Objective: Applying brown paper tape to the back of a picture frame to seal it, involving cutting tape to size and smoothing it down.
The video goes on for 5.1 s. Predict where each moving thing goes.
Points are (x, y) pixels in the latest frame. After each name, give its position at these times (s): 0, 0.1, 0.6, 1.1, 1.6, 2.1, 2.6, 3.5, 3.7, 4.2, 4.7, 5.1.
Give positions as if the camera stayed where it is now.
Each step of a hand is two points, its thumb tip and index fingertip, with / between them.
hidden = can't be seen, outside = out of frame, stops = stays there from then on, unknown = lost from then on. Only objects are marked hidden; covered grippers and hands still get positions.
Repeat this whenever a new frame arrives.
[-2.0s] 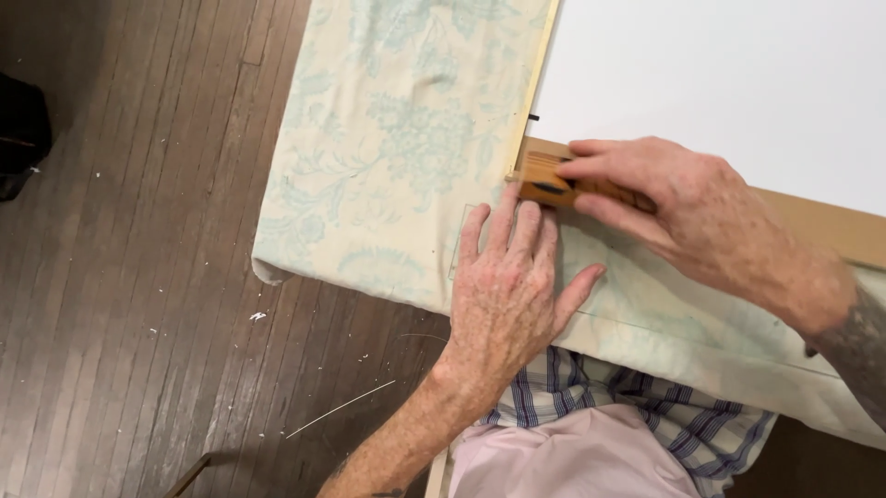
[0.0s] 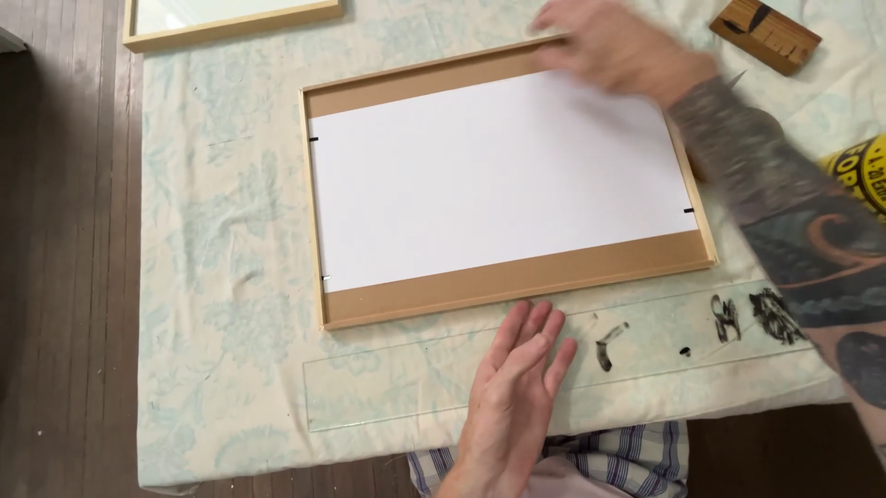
wooden picture frame with white backing and brown tape: (501, 184) (501, 184) (508, 178) (480, 84) (512, 148) (510, 146) (508, 154) (508, 154) (508, 154) (508, 154) (508, 154) (516, 157)
left hand: (539, 338)/(524, 305) (535, 333)/(522, 303) (570, 341)/(525, 307) (359, 276)/(309, 233) (389, 203)/(391, 183) (400, 180)/(370, 154) (378, 21)/(382, 28) (408, 319)/(422, 283) (405, 333)/(414, 299) (423, 248)/(426, 265) (307, 330)/(297, 330) (426, 322)/(396, 294)
right hand: (496, 57)/(516, 46) (480, 95)/(488, 80) (461, 58)/(488, 67) outside (622, 112)/(635, 108) (600, 123)/(652, 159) (631, 237)/(641, 185) (646, 300)/(639, 255) (645, 314)/(638, 267) (672, 349)/(669, 311) (738, 270)/(736, 230) (670, 272)/(681, 218)

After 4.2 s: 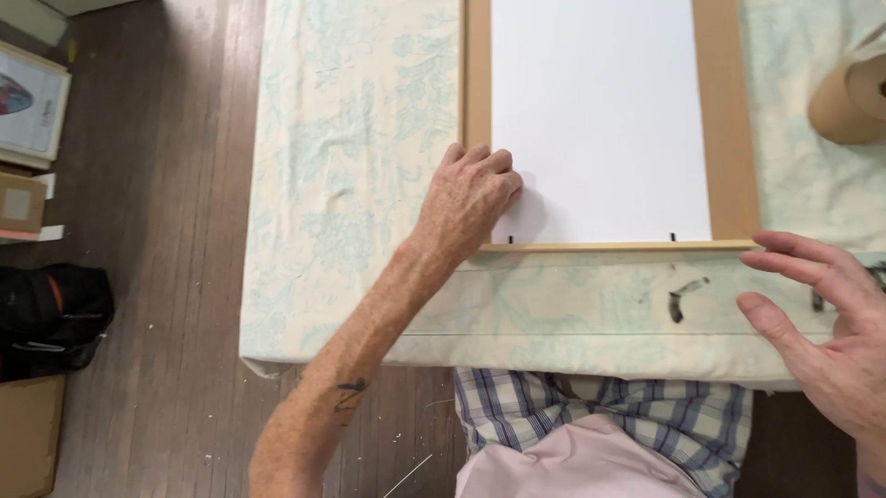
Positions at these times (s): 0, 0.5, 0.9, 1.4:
wooden picture frame with white backing and brown tape: (598, 90) (598, 90) (608, 92) (634, 71)
left hand: (498, 183)/(499, 200) (384, 242)/(376, 241) (494, 247)/(468, 220) (777, 185)/(765, 116)
right hand: (748, 299)/(751, 260) (843, 229)/(849, 190) (760, 219)/(784, 169) (857, 231)/(863, 184)

